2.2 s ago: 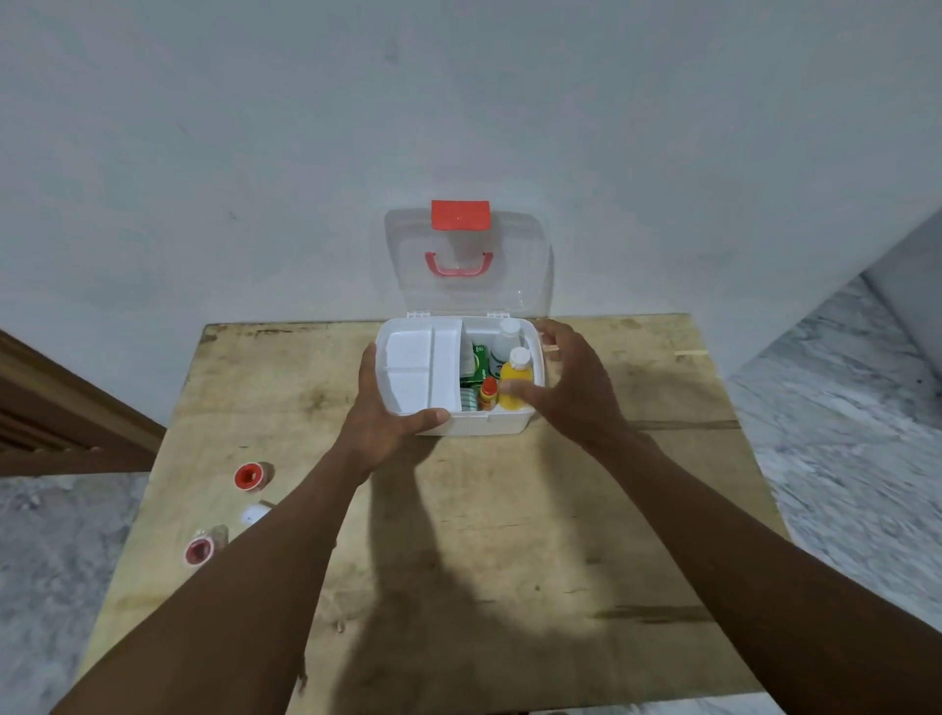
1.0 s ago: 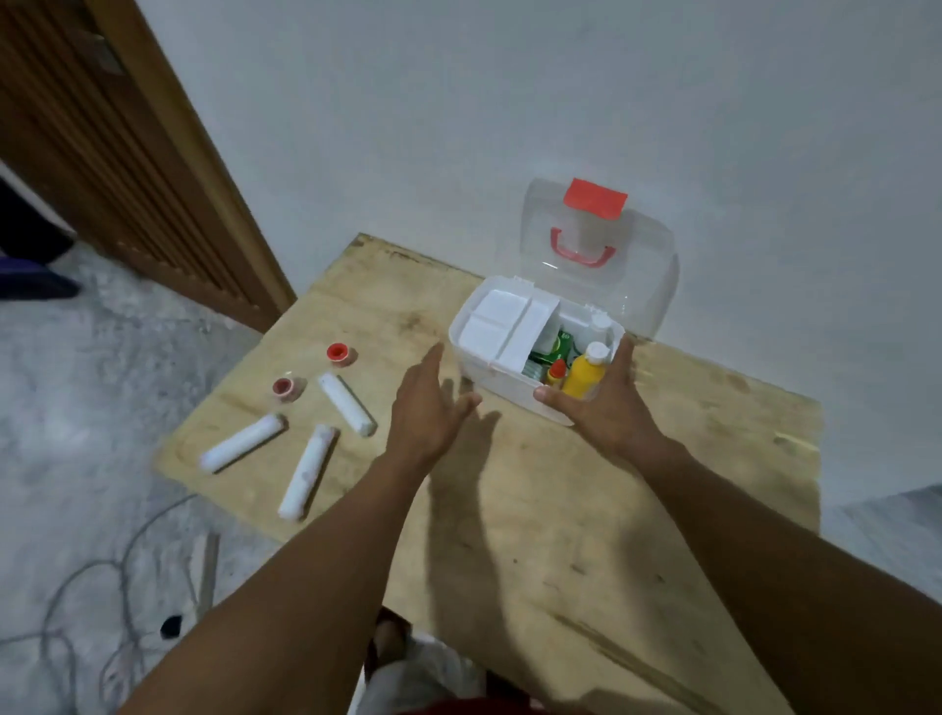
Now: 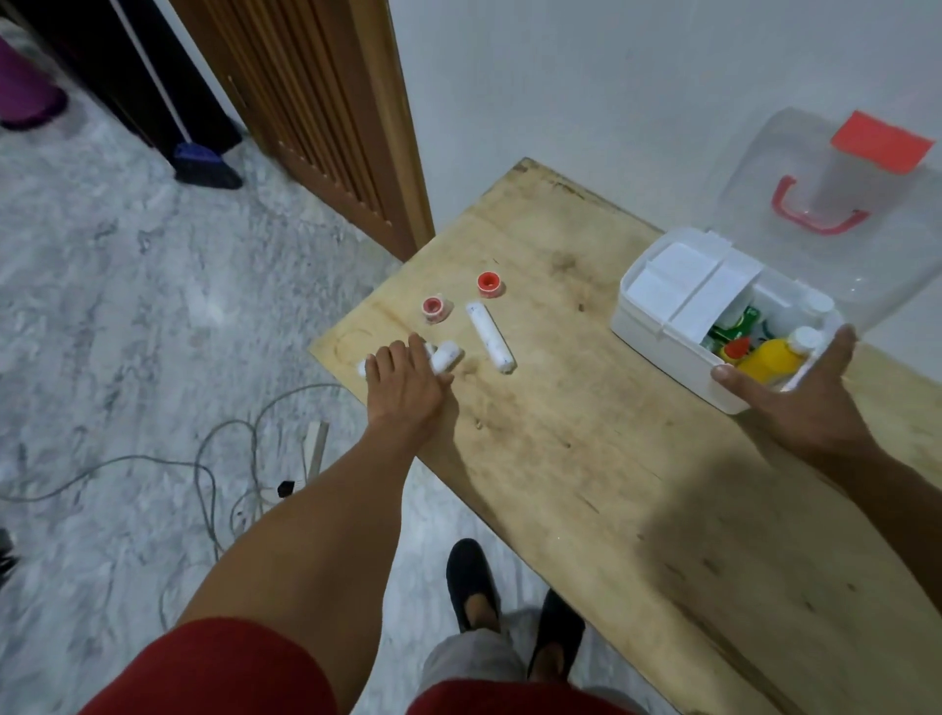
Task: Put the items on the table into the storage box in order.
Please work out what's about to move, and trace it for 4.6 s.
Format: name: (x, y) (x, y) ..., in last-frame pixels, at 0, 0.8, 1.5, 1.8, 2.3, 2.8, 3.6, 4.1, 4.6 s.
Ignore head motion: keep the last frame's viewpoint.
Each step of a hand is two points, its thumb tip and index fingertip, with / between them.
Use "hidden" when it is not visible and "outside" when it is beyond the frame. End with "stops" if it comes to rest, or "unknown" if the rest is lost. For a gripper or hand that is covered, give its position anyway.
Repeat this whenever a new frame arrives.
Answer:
white bandage roll: (397, 360) (618, 282) (783, 300) (782, 333) (804, 313) (767, 310) (751, 356) (747, 358) (746, 347)
white bandage roll: (436, 364) (651, 269) (774, 332) (791, 349) (762, 375) stops
left hand: (446, 376)/(408, 347) (624, 304)/(633, 290) (776, 339)/(777, 324) (761, 358)/(763, 351) (803, 330)/(781, 340) (753, 334)/(799, 290) (759, 352)/(758, 355) (765, 341)/(755, 355) (715, 316)/(728, 290)
right hand: (717, 369)/(836, 317) (729, 370)/(854, 315) (737, 380)/(836, 306) (740, 381)/(839, 302) (738, 380)/(824, 304) (741, 382)/(837, 300) (740, 381)/(827, 306) (741, 383)/(830, 306) (734, 374)/(839, 300)

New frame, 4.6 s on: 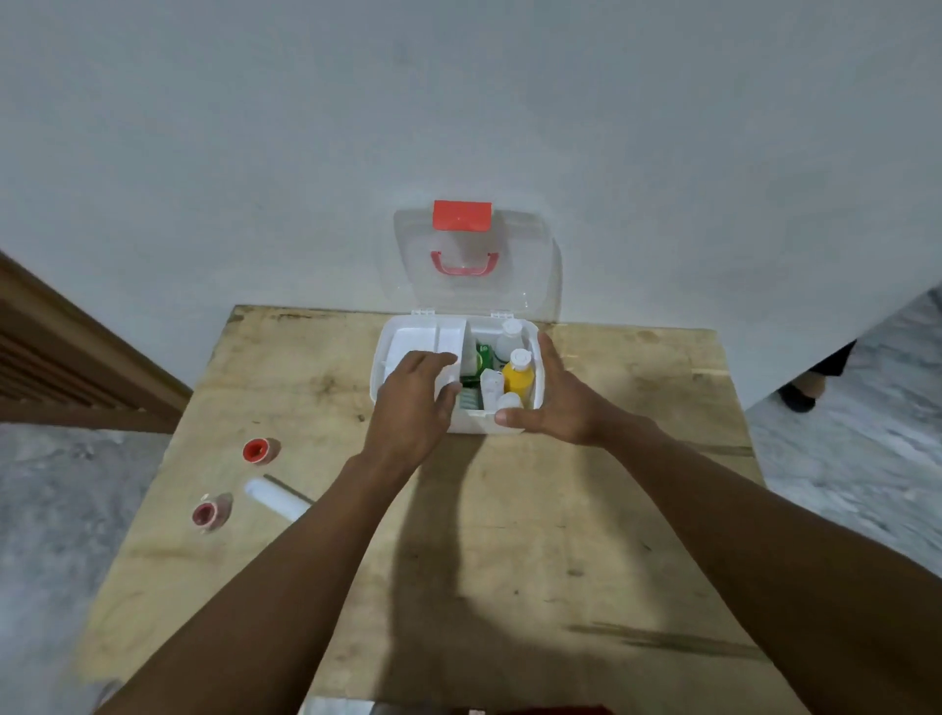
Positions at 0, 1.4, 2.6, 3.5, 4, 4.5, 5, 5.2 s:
white bandage roll: (280, 500) (319, 470) (442, 363) stops
bright red tape roll: (258, 451) (258, 451) (258, 451) (258, 451) (256, 449) (295, 388) (401, 346) (403, 337)
left hand: (452, 382)/(450, 355) (319, 487)/(304, 433) (455, 383)/(444, 341) (256, 491)/(248, 461) (272, 478)/(238, 432) (304, 401)/(288, 369) (410, 355)/(404, 326) (403, 341)/(407, 325)
right hand: (489, 422)/(523, 322) (482, 420)/(515, 333) (483, 425)/(520, 333) (484, 421)/(535, 335) (480, 412)/(523, 338) (473, 411)/(542, 337) (480, 415)/(540, 338) (481, 409)/(544, 338)

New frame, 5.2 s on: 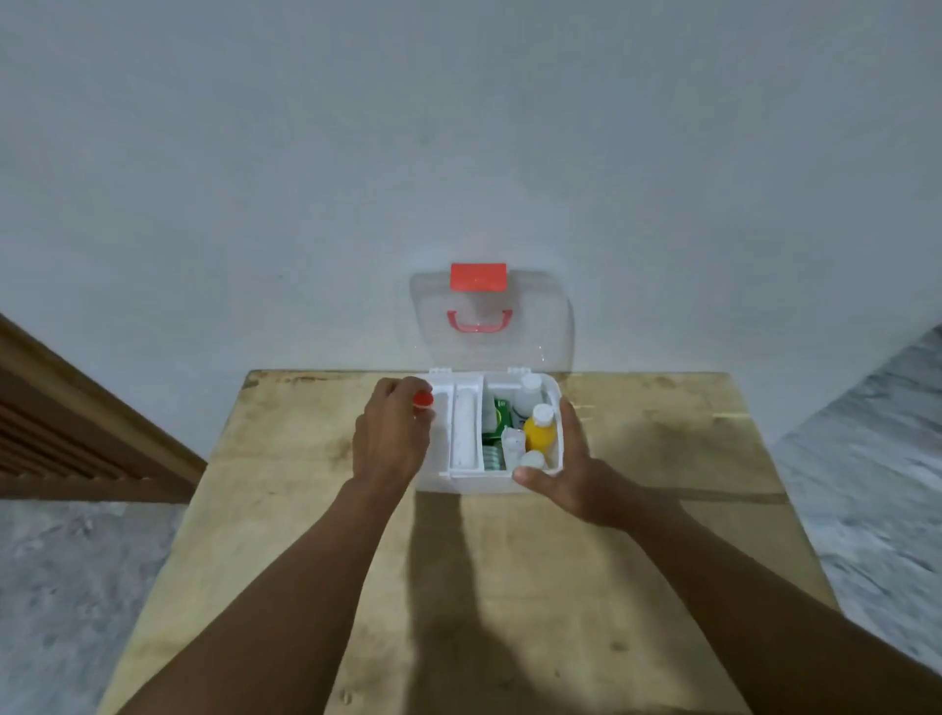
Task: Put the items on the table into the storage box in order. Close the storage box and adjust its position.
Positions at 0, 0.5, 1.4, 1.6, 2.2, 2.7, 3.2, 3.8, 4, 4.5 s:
left hand: (423, 404)/(425, 388) (439, 399)/(435, 365) (457, 454)/(417, 386) (472, 464)/(417, 393) (468, 471)/(423, 405) (460, 470)/(424, 406) (464, 473)/(405, 423) (460, 482)/(401, 423) (460, 492)/(400, 427) (448, 468)/(410, 397)
right hand: (507, 471)/(562, 392) (506, 474)/(558, 387) (519, 473)/(558, 397) (515, 474)/(558, 395) (542, 357)/(556, 321) (515, 288)/(491, 263) (483, 341)/(496, 344) (500, 457)/(500, 460) (515, 479)/(502, 471) (503, 481)/(502, 463)

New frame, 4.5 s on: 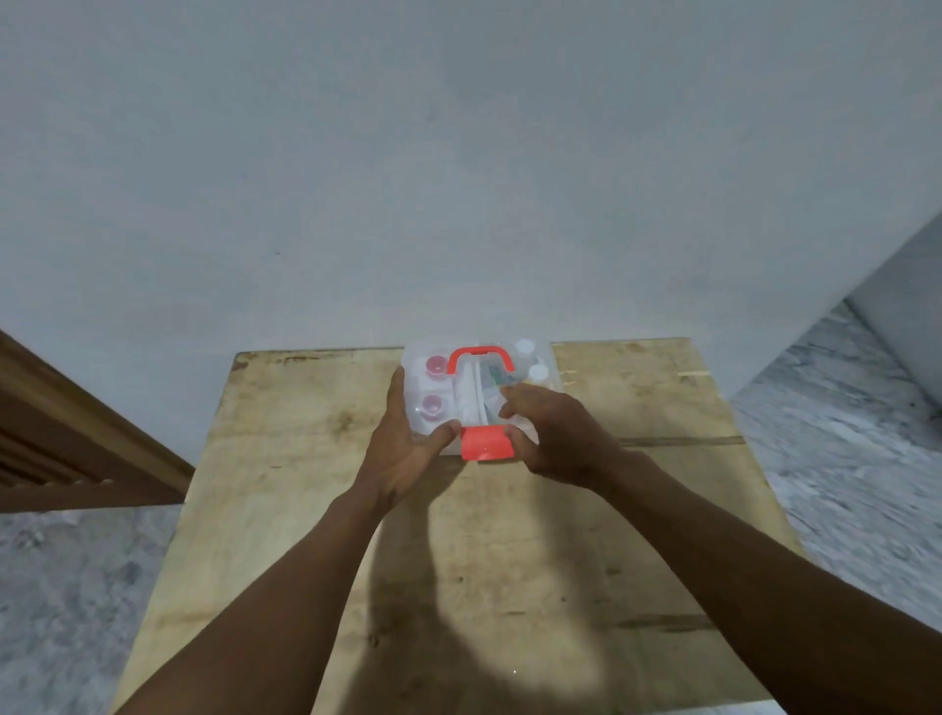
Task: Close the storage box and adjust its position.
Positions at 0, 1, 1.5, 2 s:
left hand: (462, 422)/(420, 361) (475, 428)/(412, 367) (476, 427)/(410, 370) (477, 434)/(392, 368)
right hand: (511, 432)/(509, 417) (486, 434)/(544, 372) (489, 431)/(542, 372) (494, 434)/(557, 363)

